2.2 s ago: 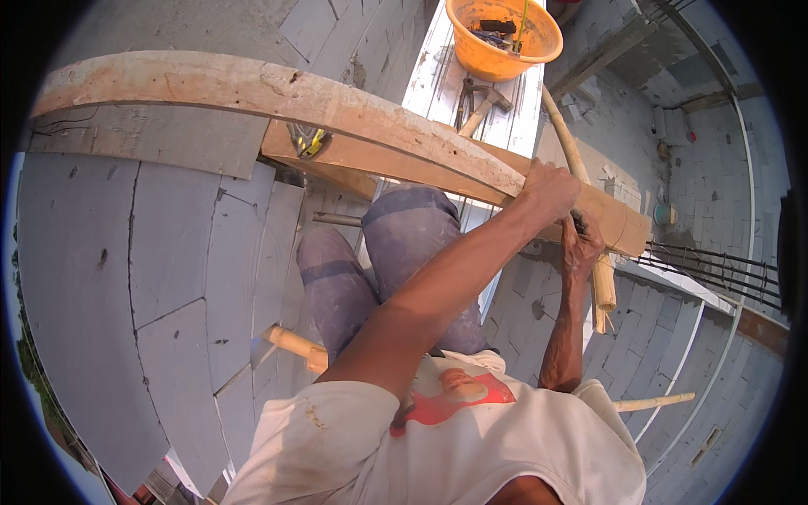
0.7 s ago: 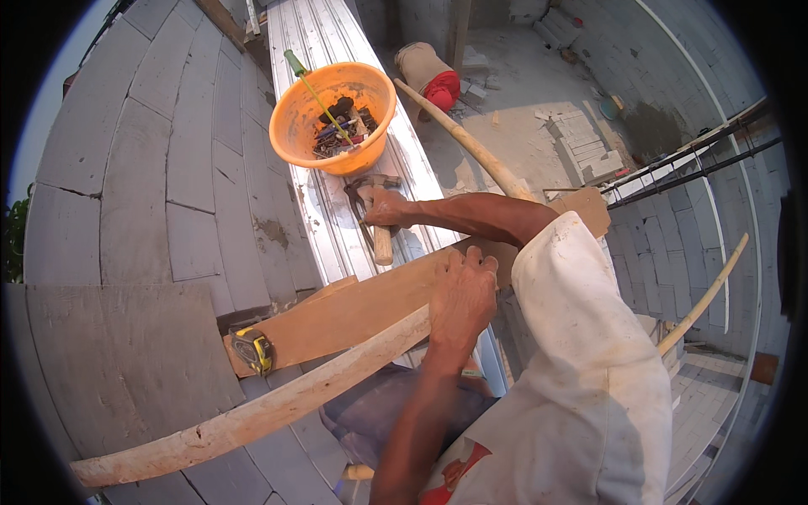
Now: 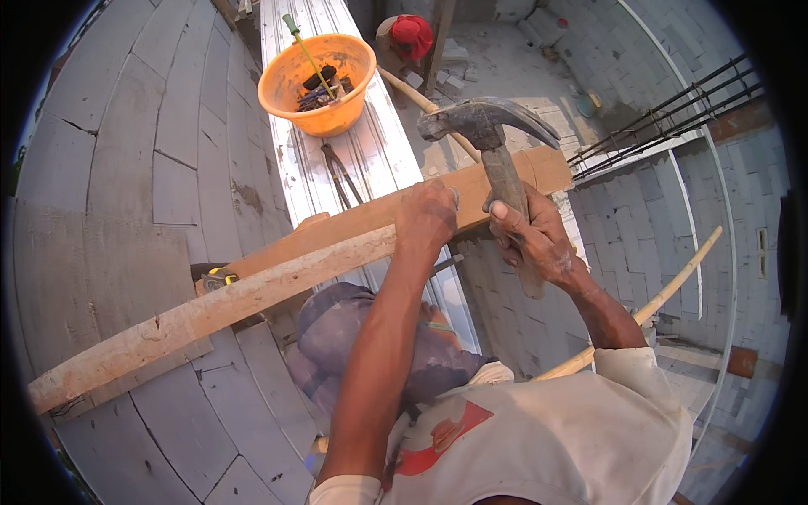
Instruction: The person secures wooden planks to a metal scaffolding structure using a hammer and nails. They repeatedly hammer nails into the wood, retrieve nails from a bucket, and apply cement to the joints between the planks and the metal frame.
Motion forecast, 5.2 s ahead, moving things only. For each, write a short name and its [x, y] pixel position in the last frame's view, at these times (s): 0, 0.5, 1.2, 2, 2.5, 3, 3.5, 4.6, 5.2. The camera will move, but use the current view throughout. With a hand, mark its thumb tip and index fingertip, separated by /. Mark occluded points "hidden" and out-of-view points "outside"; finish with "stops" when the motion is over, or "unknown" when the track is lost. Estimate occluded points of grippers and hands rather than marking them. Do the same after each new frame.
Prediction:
claw hammer with wooden handle: [501, 174] [513, 243] [530, 231] [515, 232] [533, 235] [527, 241] [521, 241] [236, 134] hidden
long pale wooden batten: [227, 303] [223, 282] [227, 280] [219, 281] [224, 274] [224, 276] [228, 280] [117, 363] [121, 321]
left hand: [447, 207]/[446, 204] [440, 207]/[440, 204] [432, 202]/[434, 192] [428, 188]/[427, 171] [431, 185]/[431, 169] [414, 230]/[405, 220] [412, 236]/[406, 236] [84, 402]/[87, 378] [58, 336]/[66, 309]
right hand: [497, 204]/[486, 204] [503, 256]/[505, 254] [517, 246]/[511, 253] [507, 239]/[503, 250] [505, 250]/[502, 253] [523, 237]/[514, 256] [520, 235]/[511, 254] [363, 124]/[337, 34] unknown

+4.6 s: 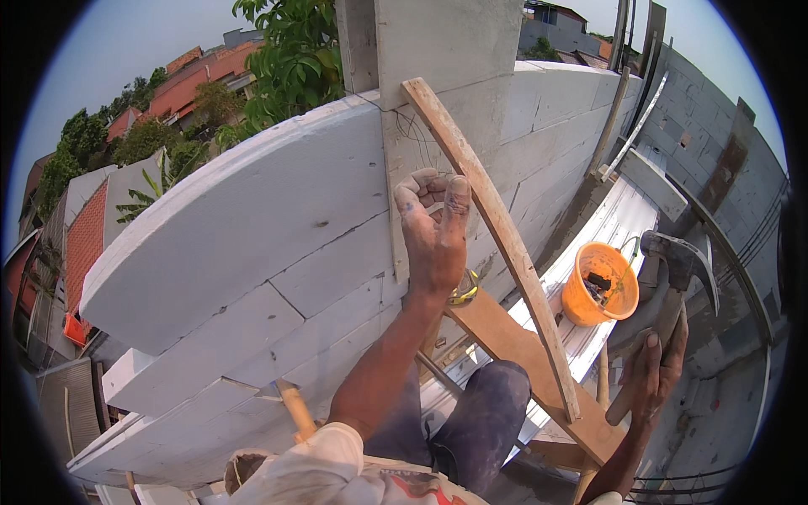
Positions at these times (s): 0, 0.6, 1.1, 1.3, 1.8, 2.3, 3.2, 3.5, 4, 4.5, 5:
claw hammer with wooden handle: [665, 309] [534, 140] [538, 187] [585, 204] [546, 180] [534, 192] [528, 189] [554, 165] [521, 177] [518, 171] [535, 150]
long pale wooden batten: [508, 234] [501, 225] [475, 227] [496, 244] [507, 259] [506, 253] [504, 263] stops
left hand: [468, 186]/[445, 179] [478, 154]/[488, 162] [463, 180]/[474, 186] [482, 192]/[490, 202] [490, 207]/[497, 229] [491, 218]/[491, 223] [490, 215]/[495, 228] [491, 222]/[490, 226] [486, 217]/[491, 233] [484, 218]/[489, 231] [489, 222]/[488, 229]
right hand: [656, 337]/[672, 306] [533, 175]/[543, 129] [516, 214]/[521, 216] [554, 241]/[565, 246] [520, 218]/[540, 217] [515, 221]/[524, 221] [518, 215]/[526, 214] [515, 202]/[524, 199] [505, 201]/[510, 204] [506, 194]/[517, 203] [513, 184]/[525, 189]

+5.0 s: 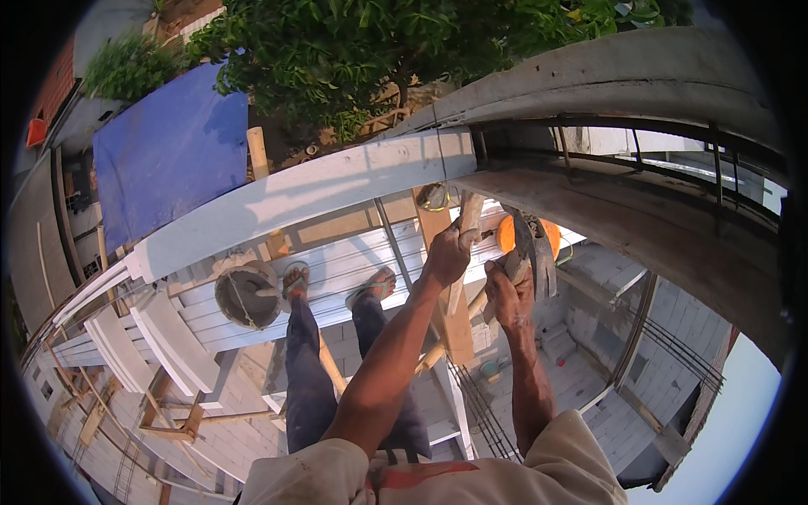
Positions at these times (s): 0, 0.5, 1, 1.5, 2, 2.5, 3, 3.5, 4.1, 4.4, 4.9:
claw hammer with wooden handle: [521, 256] [516, 249] [504, 243] [502, 234] [464, 217] [480, 283] [449, 239] [462, 249] stops
long pale wooden batten: [466, 237] [470, 239] [465, 238] [467, 235] [454, 233] [450, 248] [408, 268] [412, 292] [411, 306] [413, 310] [416, 311]
left hand: [472, 233]/[471, 224] [472, 231]/[469, 223] [472, 229]/[468, 225] [471, 228]/[466, 224] [461, 202]/[449, 196] [441, 186]/[416, 173] [397, 174]/[393, 161] [407, 180]/[391, 163] [393, 166]/[370, 146] stops
right hand: [487, 267]/[491, 272] [485, 258]/[489, 254] [481, 256]/[482, 255] [481, 256]/[482, 246] [461, 246]/[459, 248] [485, 293]/[485, 293] [461, 256]/[465, 246] [490, 238]/[490, 236] [513, 229]/[512, 222] [511, 226]/[511, 219] [513, 229]/[514, 227]

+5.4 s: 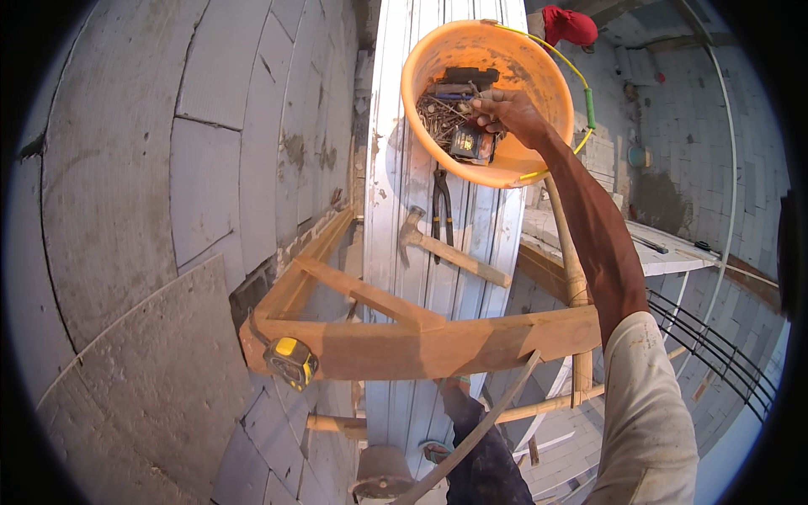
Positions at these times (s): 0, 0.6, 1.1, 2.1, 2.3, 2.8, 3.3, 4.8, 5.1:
claw hammer with wooden handle: [444, 251] [444, 251] [444, 251] [444, 251] [444, 251] [444, 251] [444, 251] [452, 380] outside
long pale wooden batten: [473, 437] [438, 459] outside outside outside outside outside outside outside
small metal nail: [470, 104] [474, 117] [453, 348] hidden hidden hidden hidden hidden hidden
left hand: outside outside outside outside/[211, 502] outside unknown
right hand: [476, 102]/[475, 106] [488, 121]/[489, 119] [471, 338]/[469, 327] unknown

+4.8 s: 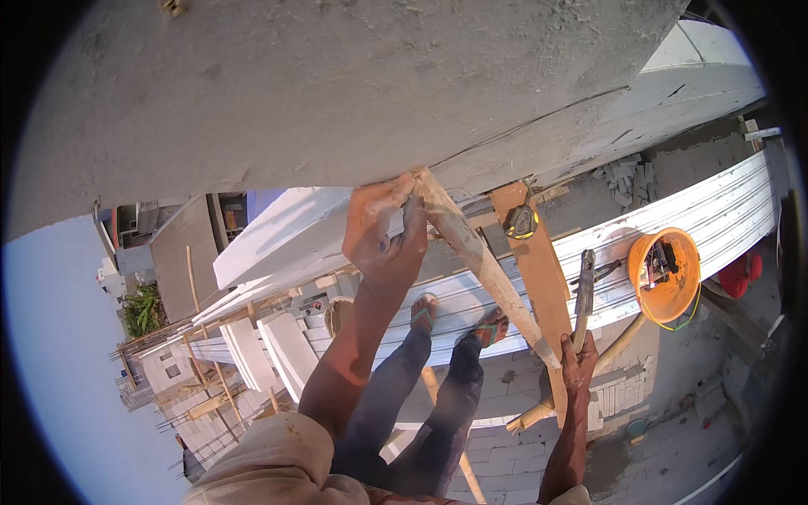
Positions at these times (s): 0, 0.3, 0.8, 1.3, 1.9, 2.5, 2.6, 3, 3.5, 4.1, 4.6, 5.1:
claw hammer with wooden handle: [582, 309] [518, 291] [512, 292] [503, 292] [496, 289] [505, 289] [504, 297] [503, 334] [503, 309] [506, 358] [495, 438] [477, 429]
long pale wooden batten: [486, 265] [482, 269] [489, 289] [483, 291] [484, 288] [486, 282] [483, 281] [496, 276] [501, 280] [500, 292] [508, 294] [508, 294]
left hand: [415, 198]/[408, 182] [436, 200]/[428, 189] [461, 204]/[455, 189] [458, 211]/[450, 190] [453, 207]/[443, 190] [453, 202]/[442, 188] [451, 202]/[441, 189] [450, 218]/[424, 197] [459, 213]/[436, 213] [470, 213]/[448, 216] [330, 265]/[345, 261] [268, 274]/[285, 274]
right hand: [565, 334]/[567, 338] [498, 337]/[503, 340] [491, 334]/[495, 348] [485, 326]/[487, 346] [481, 332]/[480, 354] [486, 327]/[485, 352] [485, 333]/[484, 359] [471, 347]/[478, 360] [478, 331]/[479, 355] [482, 370]/[483, 393] [499, 459]/[501, 474] [492, 458]/[499, 472]

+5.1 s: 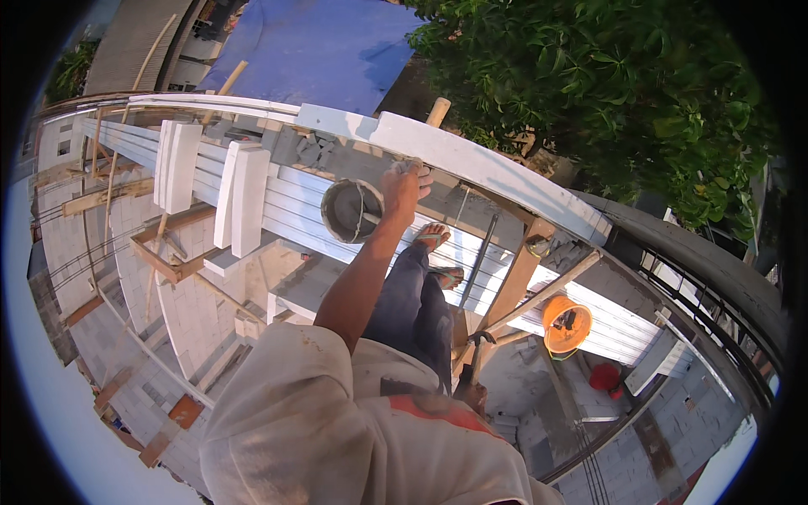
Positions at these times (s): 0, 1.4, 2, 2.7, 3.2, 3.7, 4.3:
claw hammer with wooden handle: [477, 353] [431, 316] [374, 270] [366, 292] [365, 286] [365, 287] [377, 261]
orange plastic bucket: [566, 324] [566, 324] [566, 324] [566, 324] [566, 324] [575, 328] [580, 378]
yellow and black tape measure: [539, 246] [539, 246] [539, 246] [576, 293] [608, 334] [608, 334] hidden
left hand: [417, 159]/[418, 164] [414, 311]/[415, 298] [363, 291]/[351, 275] [359, 308]/[343, 292] [357, 301]/[339, 291] [356, 303]/[341, 288] [353, 288]/[345, 267]
right hand: [462, 376]/[463, 388] [448, 345]/[453, 332] [516, 319]/[521, 318] [537, 271]/[545, 271] [553, 328]/[559, 337] [570, 351]/[565, 349] [568, 405]/[566, 405]

